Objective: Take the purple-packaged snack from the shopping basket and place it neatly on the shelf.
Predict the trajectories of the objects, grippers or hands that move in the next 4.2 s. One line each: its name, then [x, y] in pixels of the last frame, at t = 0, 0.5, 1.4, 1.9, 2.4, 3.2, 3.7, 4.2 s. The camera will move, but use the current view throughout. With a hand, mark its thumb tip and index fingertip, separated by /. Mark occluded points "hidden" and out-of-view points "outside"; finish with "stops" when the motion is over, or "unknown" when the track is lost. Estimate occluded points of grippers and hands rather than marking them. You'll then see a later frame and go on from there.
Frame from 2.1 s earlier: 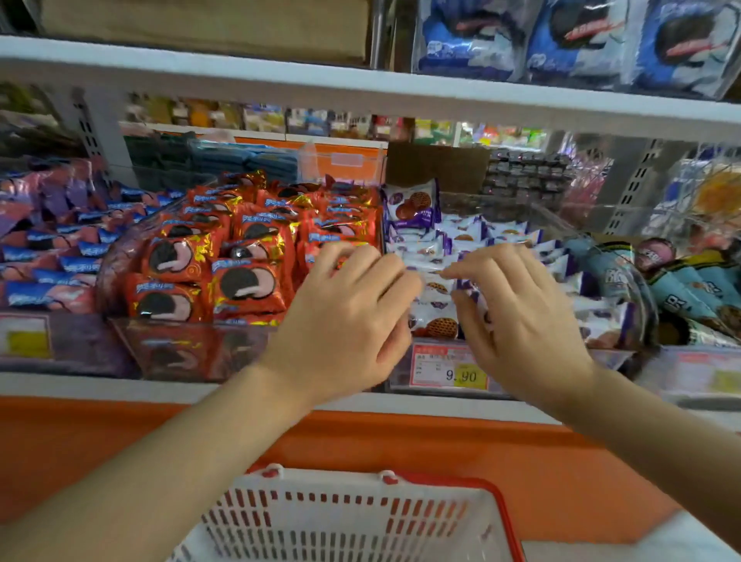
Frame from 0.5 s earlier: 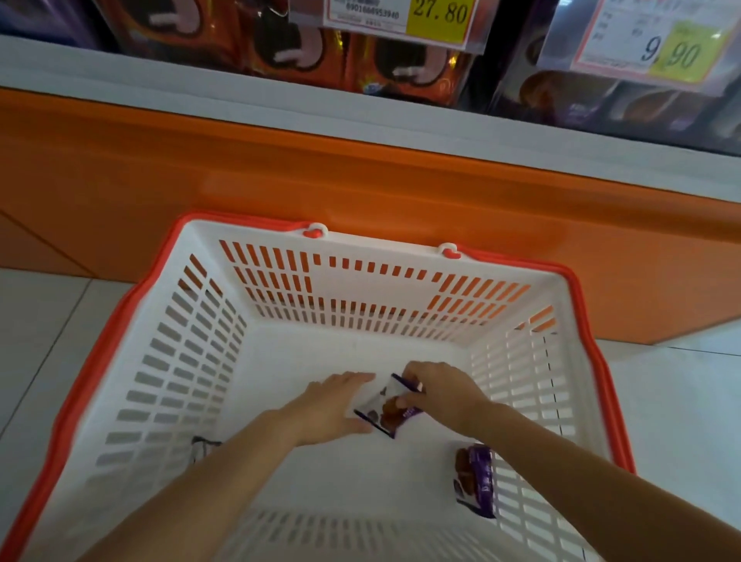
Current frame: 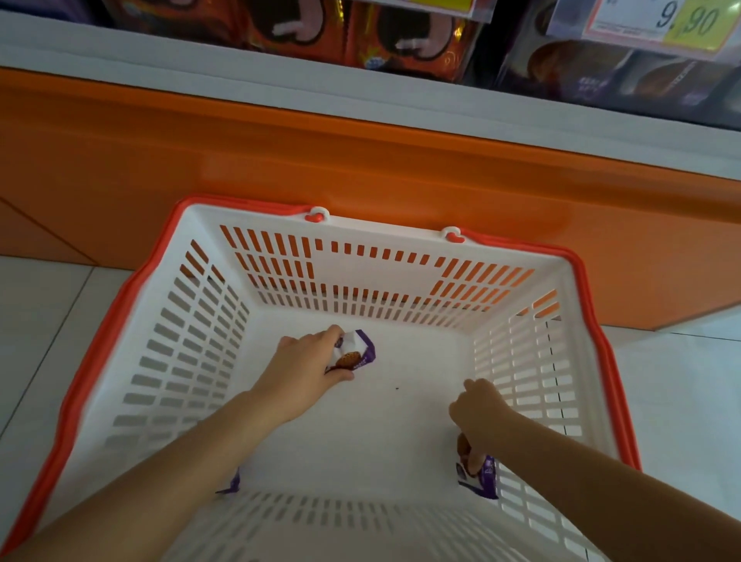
purple and white snack packet: [353, 350] [350, 346] [366, 377] [368, 380] [404, 337] [468, 292] [498, 272] [619, 128]
purple and white snack packet: [476, 469] [397, 384] [333, 356] [336, 358] [382, 307] [442, 239] [478, 205] outside
purple and white snack packet: [228, 480] [228, 480] [228, 480] [275, 428] [346, 319] [392, 189] [461, 80] hidden
left hand: [361, 368]/[348, 338] [359, 355]/[345, 334] [280, 424]/[277, 373] [266, 436]/[267, 415] [348, 339]/[333, 292] [378, 259]/[373, 199] [446, 217]/[449, 222] [555, 132]/[497, 103]
right hand: [459, 438]/[458, 409] [392, 388]/[395, 359] [338, 351]/[344, 342] [342, 357]/[346, 346] [380, 308]/[382, 291] [440, 253]/[437, 239] [459, 225]/[455, 220] [548, 162]/[577, 39]

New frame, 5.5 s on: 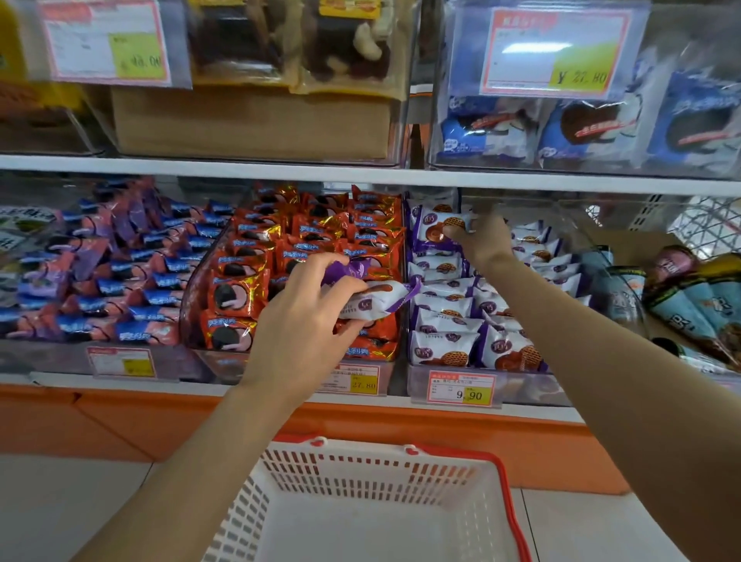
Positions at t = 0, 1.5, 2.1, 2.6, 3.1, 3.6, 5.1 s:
purple and white snack packet: [377, 299] [466, 279] [457, 276] [457, 253] [435, 243] stops
purple and white snack packet: [346, 275] [364, 288] [378, 299] [369, 290] [405, 290] [426, 287] [429, 265]
left hand: [361, 326]/[353, 288] [384, 294]/[375, 221] [401, 301]/[393, 250] [389, 295]/[372, 250] [400, 285]/[387, 247] [461, 287]/[452, 247] [403, 277]/[391, 243]
right hand: [445, 225]/[464, 225] [476, 271]/[478, 260] [443, 287]/[476, 249] [464, 249]/[458, 234] [427, 301]/[423, 288] [449, 328]/[443, 306] [426, 254]/[449, 245]

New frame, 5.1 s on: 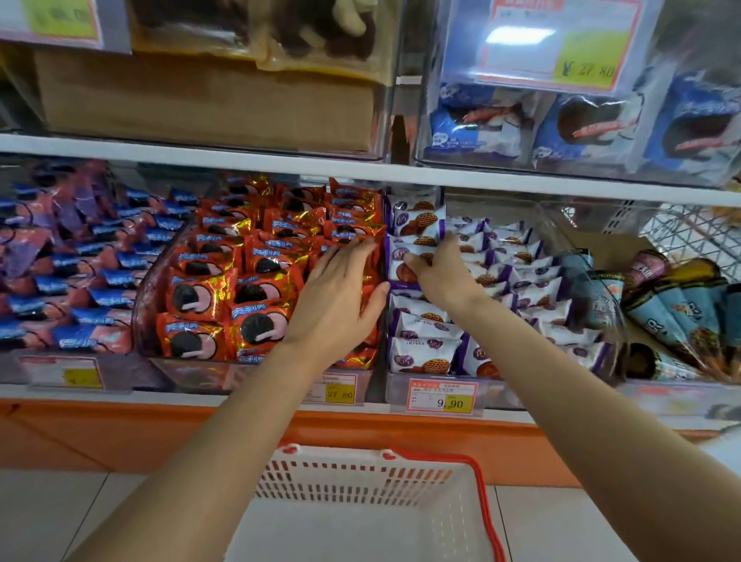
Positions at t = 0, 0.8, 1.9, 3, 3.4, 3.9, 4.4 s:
purple and white snack packet: [409, 264] [427, 274] stops
left hand: [383, 280]/[371, 242] [384, 281]/[369, 254] [385, 284]/[371, 258] [408, 350]/[397, 338] [432, 301]/[414, 267] stops
right hand: [407, 255]/[431, 245] [434, 178]/[426, 197] [394, 217]/[403, 194] [438, 354]/[440, 310] [464, 279]/[464, 254] [463, 252]/[467, 227] [451, 238]/[457, 221]

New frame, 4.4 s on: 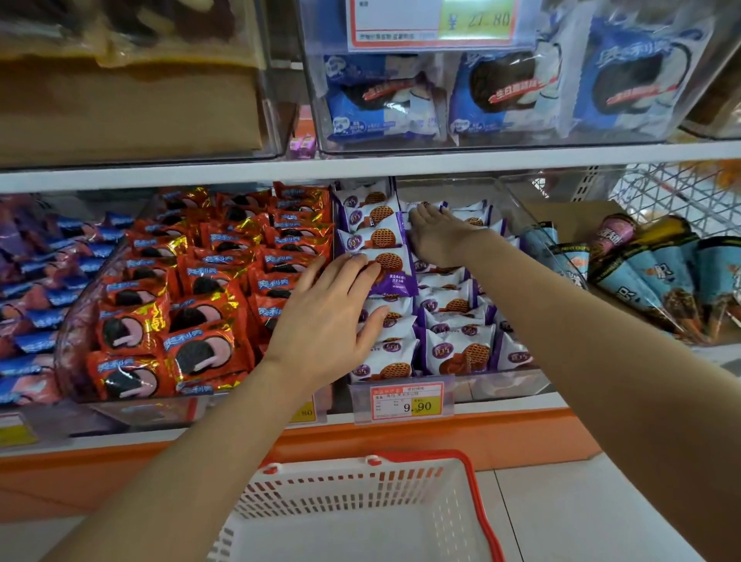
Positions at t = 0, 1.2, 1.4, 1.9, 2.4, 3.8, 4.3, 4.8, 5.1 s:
left hand: [381, 301]/[365, 270] [378, 304]/[363, 275] [380, 305]/[365, 276] [366, 301]/[363, 256] [162, 388]/[160, 365] [104, 319]/[80, 266] [76, 248]/[89, 229] [64, 251]/[110, 291] [80, 286]/[98, 260]
right hand: [410, 228]/[416, 208] [483, 293]/[494, 261] [476, 278]/[490, 251] [406, 274]/[408, 234] [218, 379]/[205, 328] [189, 267]/[221, 227] [146, 194]/[182, 203] [153, 191]/[158, 195] [110, 252]/[136, 252]

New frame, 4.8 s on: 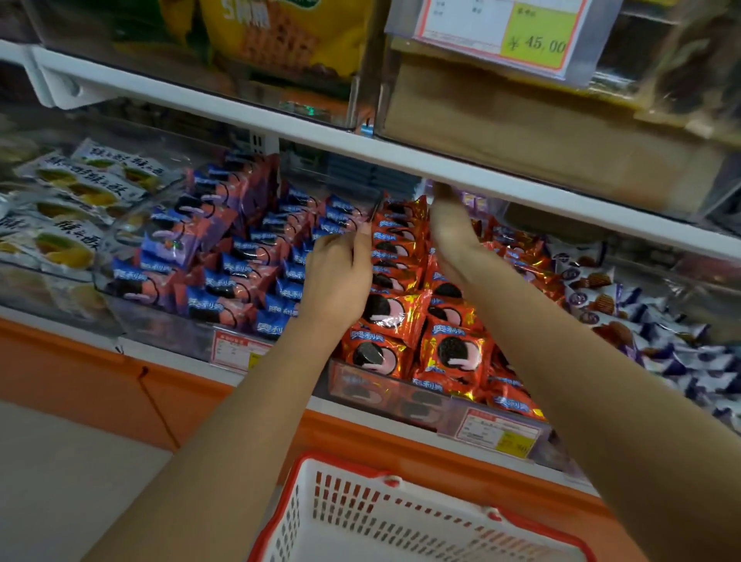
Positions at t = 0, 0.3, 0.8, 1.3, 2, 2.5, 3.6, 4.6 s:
left hand: [358, 223]/[370, 268] [347, 255]/[353, 236] [402, 266]/[399, 255] [439, 261]/[427, 238] [443, 288]/[439, 272] [475, 372]/[492, 311] [499, 321]/[469, 311] [478, 296]/[449, 276]
right hand: [426, 195]/[410, 197] [387, 236]/[381, 240] [463, 235]/[470, 214] [457, 237]/[460, 230] [468, 298]/[468, 261] [511, 365]/[518, 330] [550, 356]/[567, 348] [492, 243]/[503, 228]

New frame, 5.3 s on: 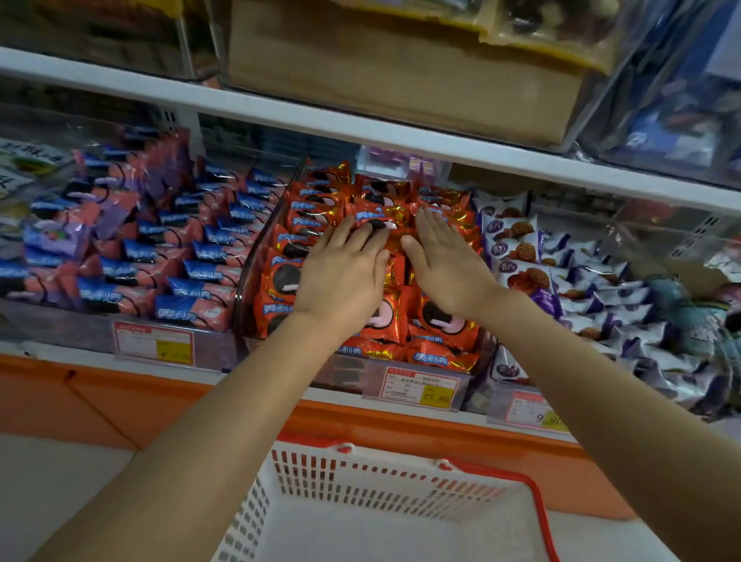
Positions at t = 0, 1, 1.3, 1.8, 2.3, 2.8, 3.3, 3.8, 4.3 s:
left hand: [385, 248]/[381, 235] [363, 345]/[389, 304] [296, 309]/[318, 254] [272, 283]/[312, 248] [260, 281]/[325, 237] [268, 281]/[269, 234] [425, 303]/[418, 253] [537, 321]/[536, 278] [522, 302]/[528, 261]
right hand: [403, 234]/[416, 207] [460, 305]/[456, 259] [443, 334]/[433, 290] [372, 344]/[358, 295] [370, 356]/[362, 302] [342, 248]/[359, 213] [473, 332]/[483, 273] [579, 337]/[578, 289] [536, 241]/[540, 264]

